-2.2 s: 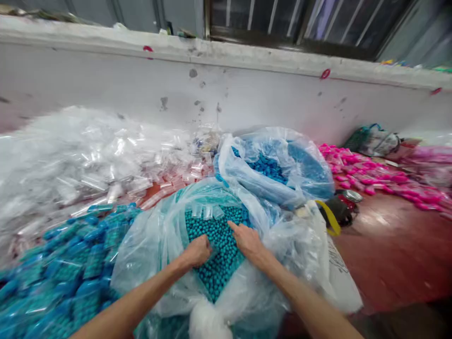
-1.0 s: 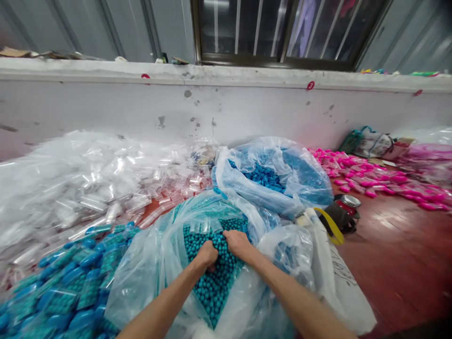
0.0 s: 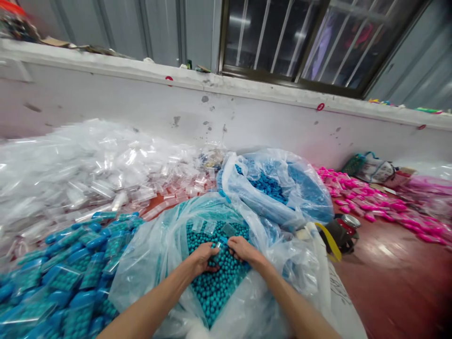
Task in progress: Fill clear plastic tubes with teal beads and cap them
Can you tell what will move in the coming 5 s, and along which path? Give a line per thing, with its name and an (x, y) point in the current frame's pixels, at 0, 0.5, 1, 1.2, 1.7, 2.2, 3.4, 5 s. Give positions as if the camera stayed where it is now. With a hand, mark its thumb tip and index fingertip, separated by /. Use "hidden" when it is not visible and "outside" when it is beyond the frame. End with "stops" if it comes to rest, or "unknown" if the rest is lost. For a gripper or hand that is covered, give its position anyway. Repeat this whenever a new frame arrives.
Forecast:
clear plastic tube: (215, 251) (211, 256) (212, 262) (210, 266) (209, 271) (211, 271) hidden hidden
blue tube cap: hidden (228, 233) (216, 250) (213, 253) (213, 257) (212, 256) hidden hidden
plastic bag of teal beads: (212, 264) (212, 264) (212, 264) (212, 264) (212, 264) (212, 264) (210, 281) (204, 253)
left hand: (224, 249)/(221, 248) (218, 247)/(216, 248) (217, 250)/(218, 248) (216, 252)/(214, 244) (215, 258)/(212, 250) (215, 264)/(215, 247) (52, 279)/(45, 257) (195, 273)/(207, 267)
right hand: (229, 243)/(228, 253) (232, 240)/(227, 231) (222, 250)/(215, 255) (220, 256)/(215, 266) (220, 249)/(217, 246) (205, 291)/(210, 248) outside/(200, 317) unknown

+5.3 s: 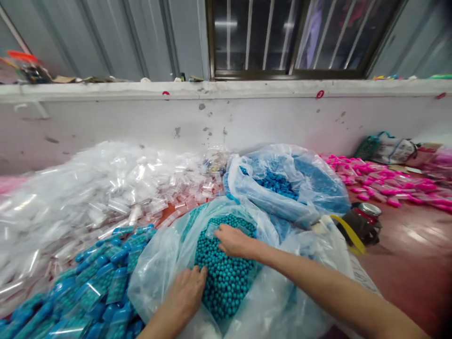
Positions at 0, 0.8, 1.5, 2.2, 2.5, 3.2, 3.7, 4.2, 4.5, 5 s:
clear plastic tube: hidden hidden (234, 266) (222, 256) (214, 262) (226, 263) (224, 263) (227, 270) (230, 272) (221, 267)
blue tube cap: hidden hidden hidden hidden hidden hidden (232, 248) (227, 256) (231, 261) (223, 258)
plastic bag of teal beads: (220, 264) (230, 259) (225, 264) stops
left hand: (200, 280)/(209, 271) (213, 234)/(213, 234) (230, 269)/(230, 258) (219, 249)/(212, 253) (219, 267)/(219, 263) (235, 257)/(232, 255) (229, 256)/(228, 254) (229, 262)/(227, 248) (231, 268)/(233, 254) (223, 265)/(221, 246)
right hand: (222, 251)/(217, 249) (239, 225)/(241, 221) (229, 204)/(228, 201) (233, 253)/(231, 249) (239, 238)/(233, 236) (246, 248)/(240, 247) (237, 249)/(231, 252) (235, 256)/(243, 266) (234, 266)/(239, 275) (229, 246)/(228, 243)

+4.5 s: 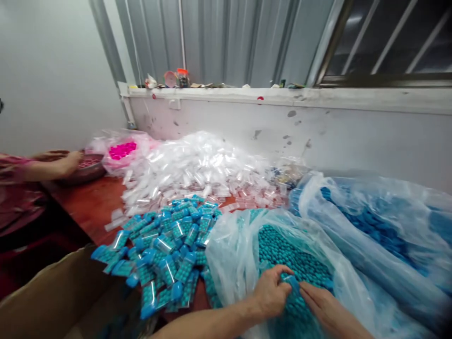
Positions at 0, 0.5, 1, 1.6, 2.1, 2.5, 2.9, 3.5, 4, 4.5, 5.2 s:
clear plastic tube: (288, 292) (281, 279) (281, 281) (216, 242) hidden hidden hidden hidden hidden hidden hidden
blue tube cap: (292, 282) (286, 273) (283, 272) (222, 236) hidden hidden hidden hidden hidden hidden hidden
pile of capped bead-filled tubes: (166, 247) (166, 247) (166, 247) (166, 247) (167, 247) (164, 246) (164, 245) (150, 242) (165, 242) (162, 237) (167, 235)
large cardboard box: (67, 301) (67, 301) (67, 301) (67, 301) (67, 301) outside outside (44, 303) stops
left hand: (291, 289)/(294, 276) (286, 280)/(284, 259) (291, 285)/(293, 271) (221, 244)/(226, 230) (126, 241)/(125, 234) outside outside (107, 255)/(115, 244) (139, 246)/(142, 235) (81, 304)/(92, 298) (154, 254)/(159, 242)
right hand: (295, 289)/(298, 304) (299, 266)/(294, 261) (276, 307)/(283, 258) (268, 297)/(263, 258) outside/(169, 283) (171, 315)/(171, 279) (172, 315)/(165, 285) (152, 297)/(150, 273) (157, 285)/(157, 262) outside/(97, 319) (153, 265)/(159, 246)

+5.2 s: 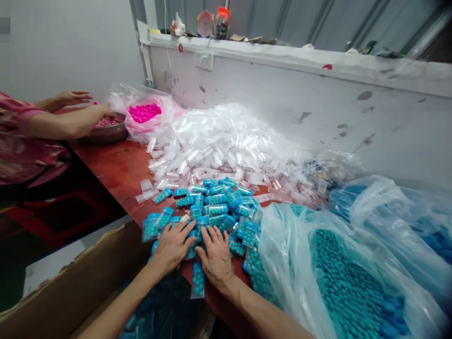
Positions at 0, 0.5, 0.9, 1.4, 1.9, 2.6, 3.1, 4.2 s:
pile of capped bead-filled tubes: (208, 218) (219, 211) (216, 210) (213, 206) (207, 202) (198, 212) (204, 195) (218, 202)
right hand: (196, 248)/(200, 228) (196, 241)/(195, 234) (228, 220)/(233, 211) (176, 272)/(176, 260) (213, 205)/(216, 195) (191, 235)/(194, 221) (184, 201)/(187, 190) unknown

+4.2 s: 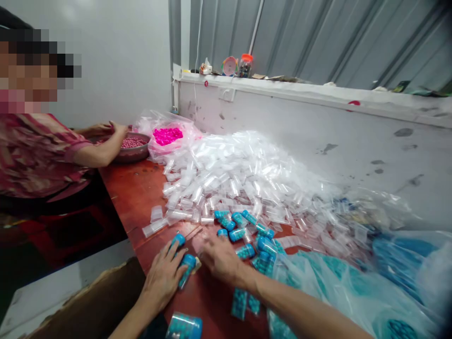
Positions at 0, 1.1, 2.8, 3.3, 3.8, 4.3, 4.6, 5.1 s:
pile of capped bead-filled tubes: (237, 247) (231, 263) (176, 327) outside hidden hidden hidden hidden
plastic bag of teal beads: (360, 303) (360, 303) (360, 303) (360, 303) (360, 303) outside outside outside
left hand: (185, 265)/(186, 250) (220, 237)/(223, 229) (191, 266)/(194, 252) unknown

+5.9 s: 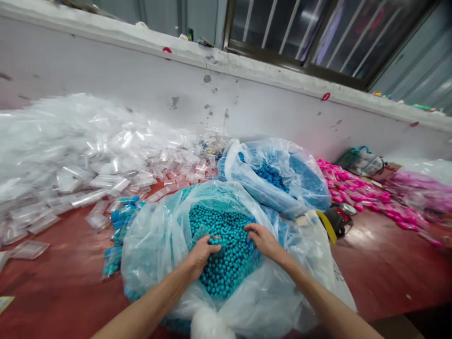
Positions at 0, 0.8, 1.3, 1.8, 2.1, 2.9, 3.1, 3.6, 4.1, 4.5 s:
clear plastic tube: (215, 249) (217, 247) (213, 248) (213, 248) (213, 252) (212, 257) (214, 255) (211, 260) (210, 256) (200, 267)
blue tube cap: hidden hidden (232, 236) (234, 234) (218, 240) (214, 244) (217, 245) (215, 250) (212, 247) (201, 260)
left hand: (223, 247)/(221, 240) (223, 247)/(218, 235) (218, 250)/(217, 242) (221, 247)/(217, 242) (221, 243)/(217, 245) (219, 248)/(218, 238) (218, 249)/(218, 238) (218, 253)/(217, 243) (219, 254)/(218, 240) (206, 263)/(207, 256)
right hand: (250, 233)/(243, 231) (235, 237)/(230, 226) (230, 244)/(225, 232) (233, 240)/(229, 237) (228, 243)/(219, 243) (226, 248)/(218, 247) (224, 248)/(219, 250) (225, 249)/(220, 241) (207, 292)/(212, 240) (190, 314)/(200, 254)

